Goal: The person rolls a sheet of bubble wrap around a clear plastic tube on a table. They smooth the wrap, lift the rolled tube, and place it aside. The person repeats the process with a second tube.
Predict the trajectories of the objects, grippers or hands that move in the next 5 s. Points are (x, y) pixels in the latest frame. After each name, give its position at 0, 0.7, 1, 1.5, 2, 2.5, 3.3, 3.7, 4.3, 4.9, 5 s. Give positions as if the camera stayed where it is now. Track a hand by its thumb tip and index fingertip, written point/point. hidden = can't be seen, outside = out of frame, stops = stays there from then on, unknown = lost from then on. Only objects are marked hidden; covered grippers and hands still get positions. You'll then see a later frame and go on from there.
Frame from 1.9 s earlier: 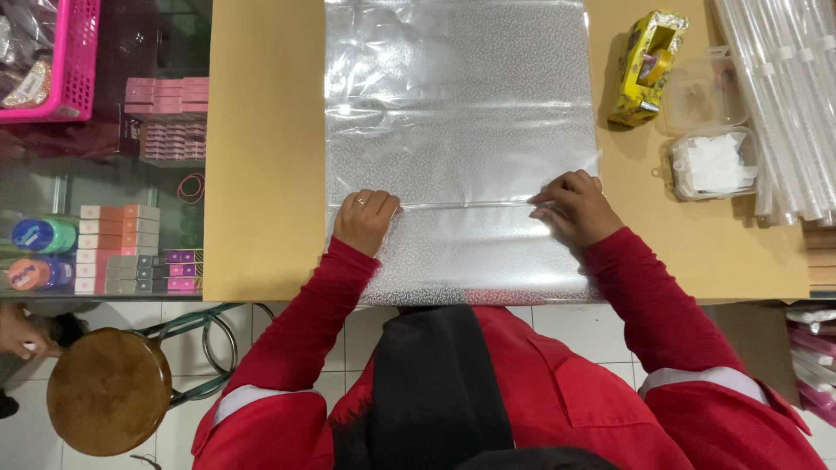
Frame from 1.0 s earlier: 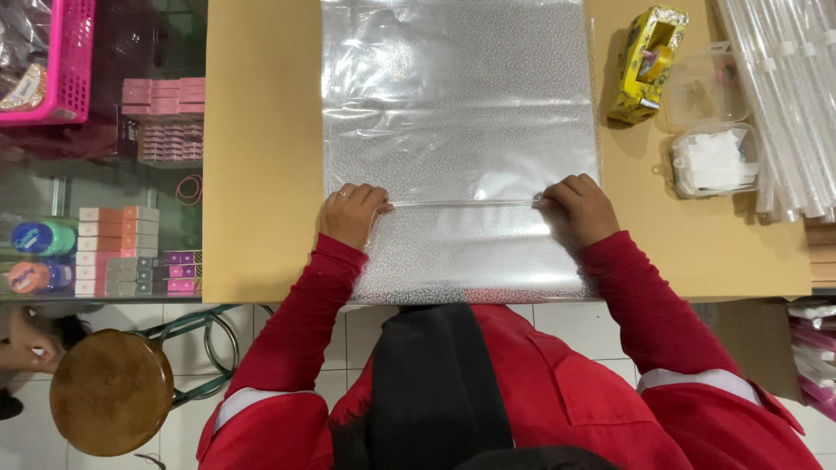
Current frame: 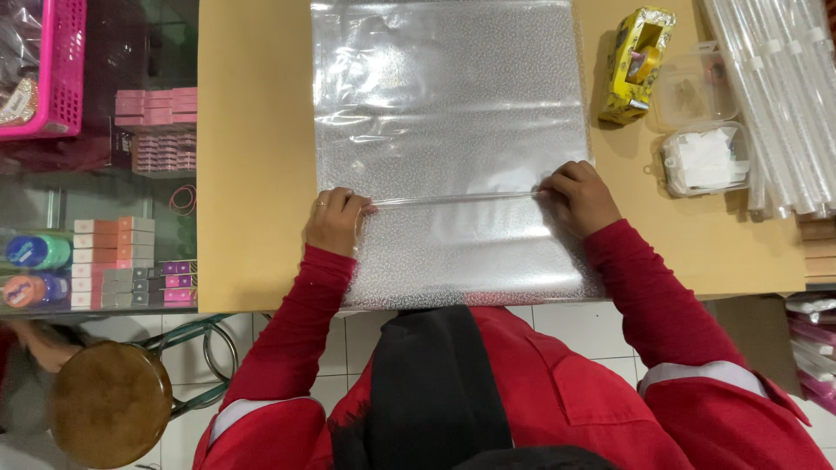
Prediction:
clear patterned plastic wrapping sheet: (449, 102) (449, 99) (446, 96) (445, 94) (444, 90) (445, 85) (447, 79) (446, 88) (453, 140) (458, 130) (457, 130)
left hand: (373, 205)/(364, 206) (370, 199)/(359, 195) (370, 186)/(356, 190) (370, 175)/(360, 182) (374, 171)/(371, 175) (393, 164)/(389, 164) (406, 157)/(389, 153) (396, 161)/(389, 158) (416, 215)/(398, 204) (414, 204)/(397, 193) (408, 200)/(393, 196)
right hand: (539, 192)/(543, 189) (543, 186)/(546, 183) (545, 173)/(550, 173) (547, 168)/(549, 166) (545, 162)/(548, 158) (535, 166)/(545, 152) (545, 139)/(544, 138) (545, 151)/(547, 143) (559, 189)/(552, 183) (513, 187)/(509, 182) (509, 183)/(507, 179)

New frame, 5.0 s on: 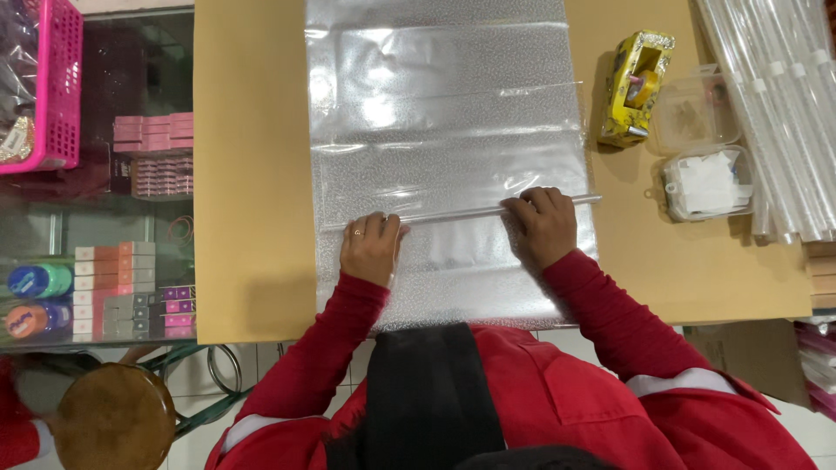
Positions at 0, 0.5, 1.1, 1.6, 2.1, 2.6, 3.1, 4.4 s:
clear patterned plastic wrapping sheet: (455, 157) (452, 153) (452, 145) (455, 137) (454, 129) (453, 121) (453, 110) (470, 149)
left hand: (407, 227)/(392, 223) (408, 215)/(393, 206) (401, 186)/(393, 180) (405, 172)/(393, 167) (394, 156)/(389, 151) (398, 141)/(388, 138) (402, 130)/(386, 119) (452, 141)/(444, 163)
right hand: (508, 210)/(506, 206) (508, 195)/(508, 192) (507, 181)/(505, 167) (500, 179)/(506, 149) (496, 162)/(511, 134) (500, 143)/(513, 115) (495, 128)/(508, 99) (483, 126)/(528, 119)

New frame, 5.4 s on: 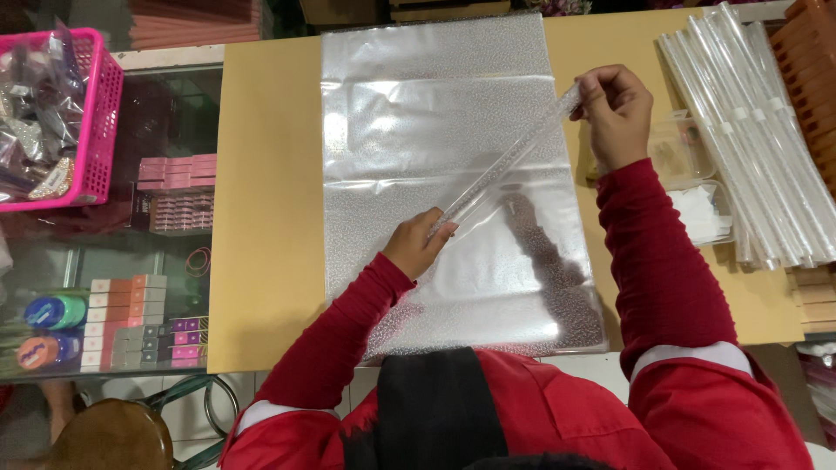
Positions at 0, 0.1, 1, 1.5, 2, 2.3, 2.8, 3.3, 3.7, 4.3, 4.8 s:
clear patterned plastic wrapping sheet: (451, 213) (452, 208) (340, 174) (346, 186) (343, 181) (345, 181) (341, 187) (355, 180) (386, 172) (469, 241) (473, 226)
left hand: (452, 226)/(452, 225) (452, 220)/(443, 228) (308, 154)/(325, 147) (317, 170)/(332, 161) (316, 165)/(334, 158) (321, 159)/(338, 152) (319, 171)/(331, 164) (328, 160)/(349, 154) (384, 165)/(401, 170) (467, 246)/(468, 263) (466, 242)/(468, 237)
right hand: (585, 74)/(580, 84) (589, 66)/(585, 76) (474, 253)/(467, 256) (481, 256)/(481, 257) (493, 263)/(470, 259) (469, 310)/(464, 263) (468, 315)/(457, 258) (464, 334)/(453, 270) (486, 283)/(481, 275) (603, 110)/(611, 80) (640, 100)/(640, 83)

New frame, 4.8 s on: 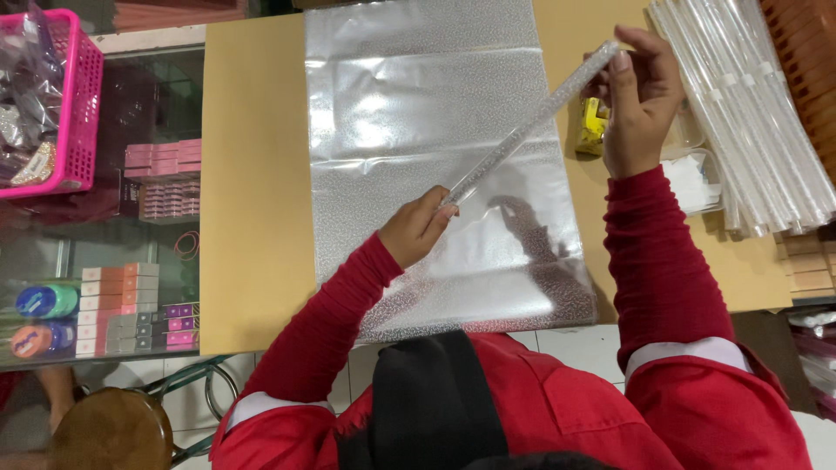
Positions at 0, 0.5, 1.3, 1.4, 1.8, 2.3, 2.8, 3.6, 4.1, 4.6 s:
clear patterned plastic wrapping sheet: (457, 193) (458, 195) (456, 188) (456, 189) (461, 191) (462, 189) (461, 189) (450, 189) (412, 218) (408, 216)
left hand: (451, 211)/(454, 207) (452, 211)/(458, 207) (454, 197)/(451, 202) (453, 198)/(462, 203) (458, 202)/(467, 210) (457, 199)/(464, 203) (458, 199)/(465, 203) (444, 203)/(445, 200) (408, 227)/(410, 223) (403, 227)/(404, 218)
right hand: (619, 55)/(619, 37) (623, 60)/(606, 42) (612, 49)/(611, 59) (609, 50)/(612, 57) (614, 59)/(612, 57) (621, 55)/(614, 56) (623, 56)/(615, 55) (609, 70)/(592, 78) (545, 123)/(541, 127) (532, 128)/(531, 129)

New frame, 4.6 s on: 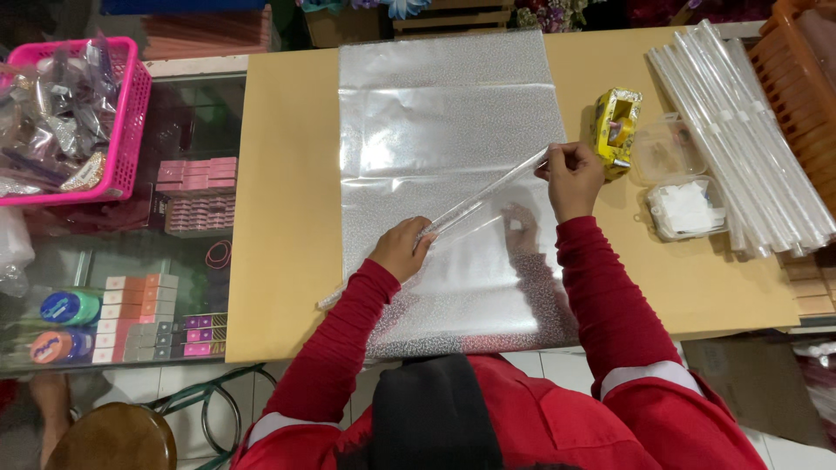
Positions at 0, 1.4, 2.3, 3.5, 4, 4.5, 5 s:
clear patterned plastic wrapping sheet: (435, 226) (450, 232) (453, 226) (453, 230) (477, 220) (458, 211) (456, 218)
small white paper label: hidden hidden hidden (701, 201) (597, 180) (527, 200) (520, 228)
left hand: (430, 236)/(430, 229) (450, 245)/(446, 239) (452, 236)/(447, 231) (453, 236)/(449, 236) (476, 229)/(474, 225) (461, 219)/(457, 218) (459, 223)/(455, 223)
right hand: (552, 146)/(551, 148) (495, 199)/(495, 197) (589, 199)/(594, 194) (687, 194)/(691, 202) (596, 187)/(614, 153) (520, 202)/(518, 189) (508, 238)/(504, 225)

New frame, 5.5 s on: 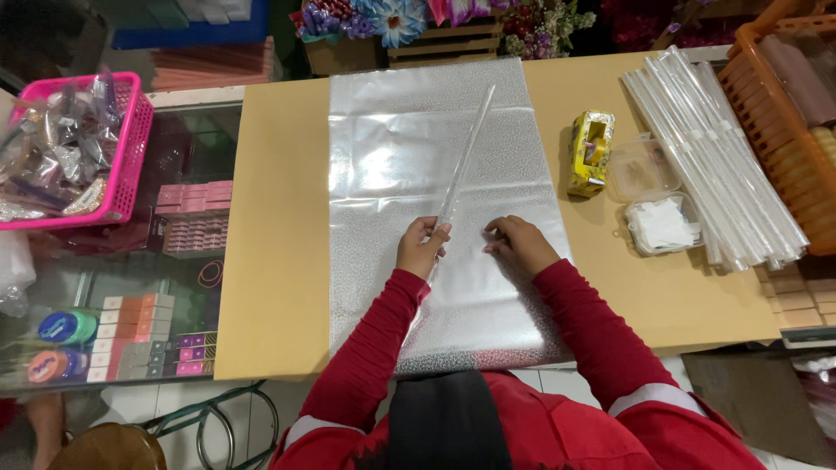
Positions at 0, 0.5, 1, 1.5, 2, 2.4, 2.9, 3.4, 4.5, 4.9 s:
clear patterned plastic wrapping sheet: (444, 219) (447, 211) (453, 209) (455, 205) (463, 205) (458, 204) (452, 208) (455, 206) (416, 206) (418, 209)
small white paper label: (495, 236) (495, 218) (476, 219) (483, 203) (484, 198) (488, 204) (490, 206) (477, 209) (460, 243) (447, 246)
left hand: (447, 226)/(441, 224) (450, 221)/(444, 218) (455, 219)/(452, 219) (456, 219)/(453, 218) (464, 220)/(462, 219) (457, 217)/(458, 218) (452, 216)/(455, 216) (457, 216)/(456, 217) (422, 214)/(420, 216) (423, 218)/(421, 221)
right hand: (489, 245)/(487, 229) (500, 206)/(491, 211) (469, 225)/(478, 220) (476, 204)/(483, 194) (480, 197)/(486, 193) (512, 189)/(488, 191) (485, 209)/(488, 202) (469, 211)/(481, 201) (455, 246)/(450, 238) (444, 250)/(443, 239)

